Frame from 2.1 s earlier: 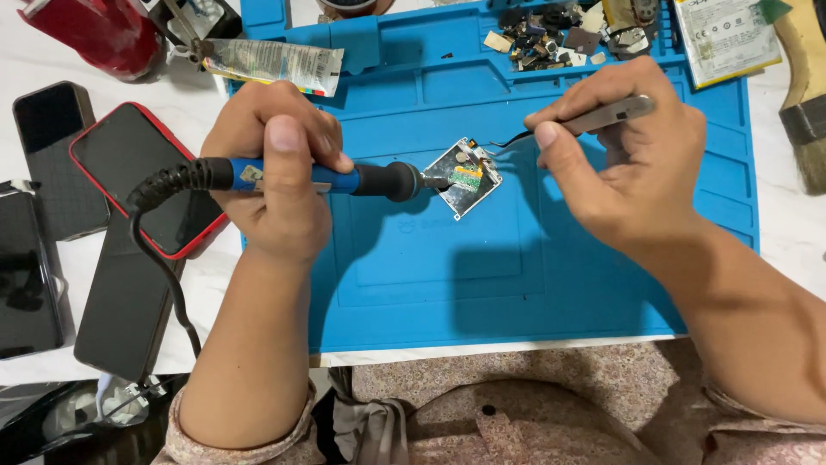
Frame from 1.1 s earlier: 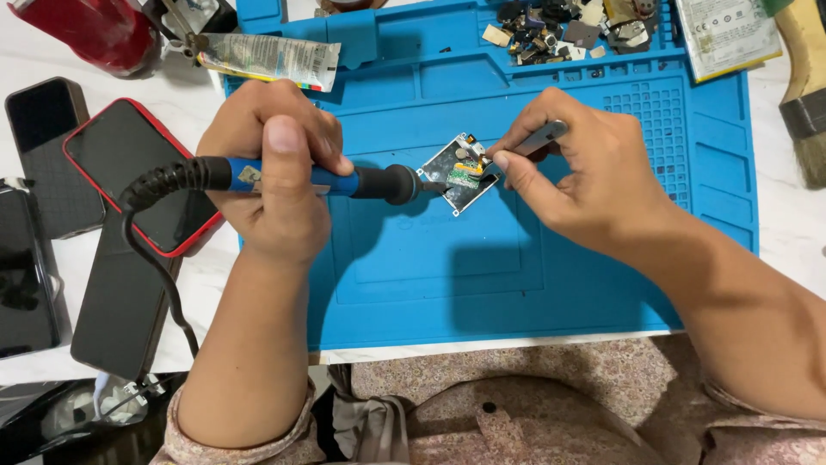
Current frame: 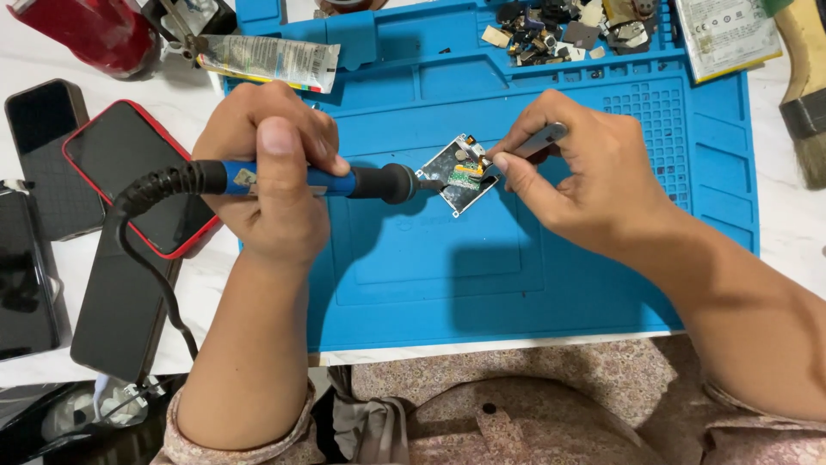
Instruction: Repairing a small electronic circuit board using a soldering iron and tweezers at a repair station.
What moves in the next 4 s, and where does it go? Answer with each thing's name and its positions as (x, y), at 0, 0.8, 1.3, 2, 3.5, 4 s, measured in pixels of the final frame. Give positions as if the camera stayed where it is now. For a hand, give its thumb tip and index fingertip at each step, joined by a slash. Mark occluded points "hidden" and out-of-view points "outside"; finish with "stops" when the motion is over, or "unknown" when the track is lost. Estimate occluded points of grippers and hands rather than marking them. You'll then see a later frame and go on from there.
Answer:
blue and black soldering iron: (319, 181) (318, 179) (321, 177) (331, 179) stops
left hand: (277, 123)/(318, 154) (274, 119)/(319, 157) (275, 122)/(315, 150) (289, 121)/(328, 156) (292, 127)/(334, 158) (292, 129)/(333, 156)

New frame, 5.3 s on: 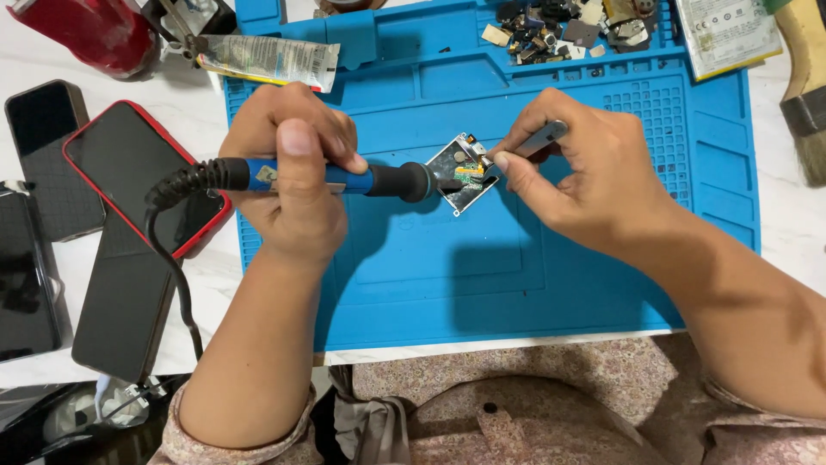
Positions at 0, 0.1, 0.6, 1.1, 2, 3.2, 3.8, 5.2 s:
left hand: (296, 125)/(336, 153) (300, 125)/(340, 157) (300, 130)/(344, 158) (306, 130)/(347, 157) (311, 132)/(349, 165) (309, 134)/(351, 164) (308, 133)/(346, 163) (297, 133)/(336, 159)

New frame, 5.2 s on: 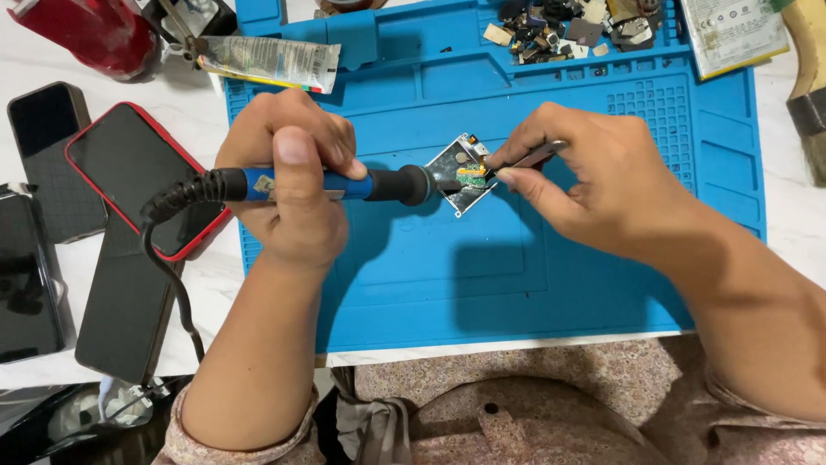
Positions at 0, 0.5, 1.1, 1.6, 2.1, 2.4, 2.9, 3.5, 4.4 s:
blue and black soldering iron: (338, 185) (338, 183) (354, 191) (354, 192) (354, 187) (355, 192) (356, 190) (347, 188) (343, 189)
left hand: (296, 137)/(336, 162) (293, 130)/(338, 162) (312, 141)/(351, 169) (312, 142)/(353, 170) (311, 141)/(352, 166) (312, 144)/(353, 168) (313, 140)/(356, 169) (301, 136)/(343, 166) (297, 134)/(344, 170)
right hand: (504, 174)/(500, 154) (512, 160)/(516, 146) (509, 162)/(508, 152) stops

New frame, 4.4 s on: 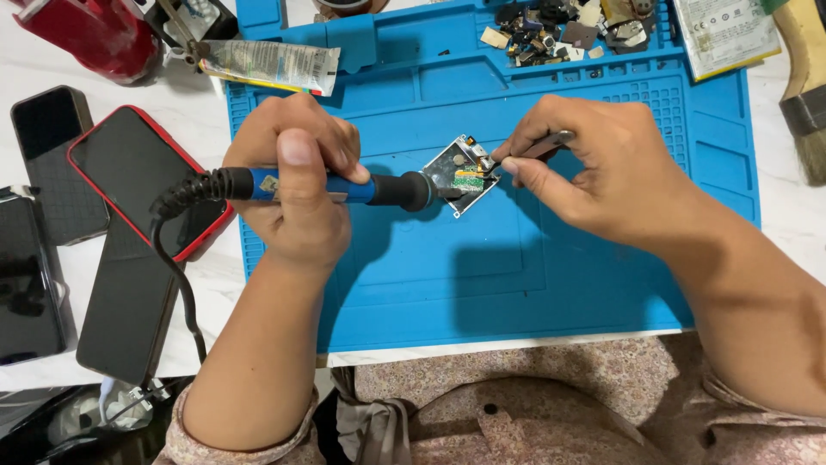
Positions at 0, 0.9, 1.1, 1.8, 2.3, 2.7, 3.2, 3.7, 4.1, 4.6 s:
blue and black soldering iron: (342, 187) (335, 184) (334, 186) (334, 186) (327, 182) (332, 184) (328, 185) (326, 182) stops
left hand: (297, 134)/(343, 169) (283, 130)/(324, 160) (289, 132)/(334, 163) (285, 132)/(332, 165) (278, 126)/(322, 161) (286, 122)/(332, 163) (281, 124)/(328, 165) (273, 124)/(320, 161) (279, 124)/(324, 164) (264, 125)/(314, 155)

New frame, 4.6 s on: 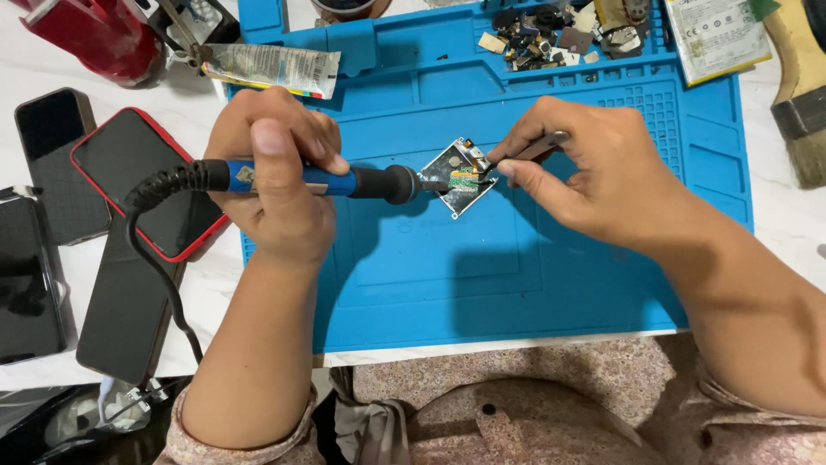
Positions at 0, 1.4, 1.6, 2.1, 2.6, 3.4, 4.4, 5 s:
blue and black soldering iron: (323, 181) (334, 157) (324, 157) (318, 158) (314, 158) (324, 160) (316, 159) (313, 160)
left hand: (267, 126)/(314, 156) (281, 97)/(319, 130) (269, 93)/(312, 131) (261, 96)/(307, 136) (254, 89)/(298, 132) (268, 96)/(311, 134) (255, 95)/(303, 135) (254, 98)/(302, 134)

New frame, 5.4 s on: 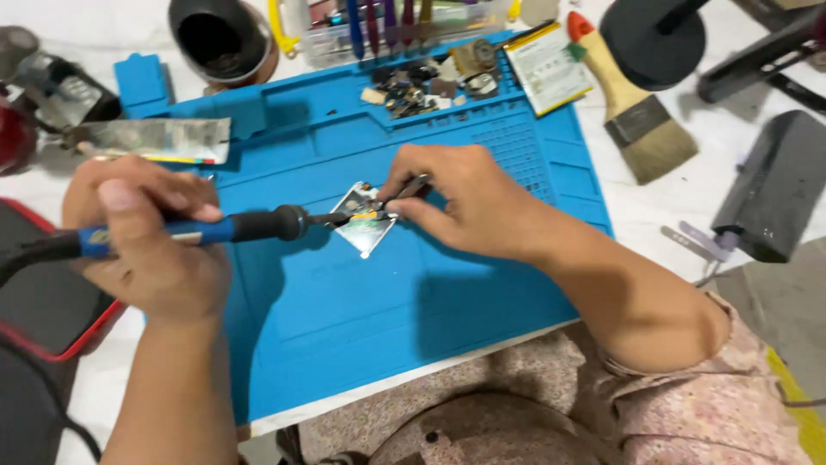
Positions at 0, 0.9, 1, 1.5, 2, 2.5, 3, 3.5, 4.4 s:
blue and black soldering iron: (194, 232) (191, 233) (192, 236) (191, 235) (167, 234) (162, 234) (171, 236) (173, 237) (189, 238)
metal tweezers: (405, 192) (406, 196) (405, 194) (404, 197) (408, 175) (398, 179) (397, 171) (410, 162) (405, 174)
left hand: (115, 183)/(170, 207) (117, 188)/(167, 202) (112, 187)/(166, 204) (107, 191)/(169, 212) (89, 184)/(163, 207) (87, 179)/(169, 202) (91, 182)/(168, 206) (89, 185)/(158, 206) (121, 188)/(187, 210)
right hand: (391, 207)/(386, 194) (392, 209)/(388, 199) (394, 209)/(386, 199) (389, 209)/(382, 198) (393, 186)/(401, 175) (382, 185)/(388, 178) (384, 181)/(391, 167) (395, 170)/(402, 158) (393, 183)/(398, 174)

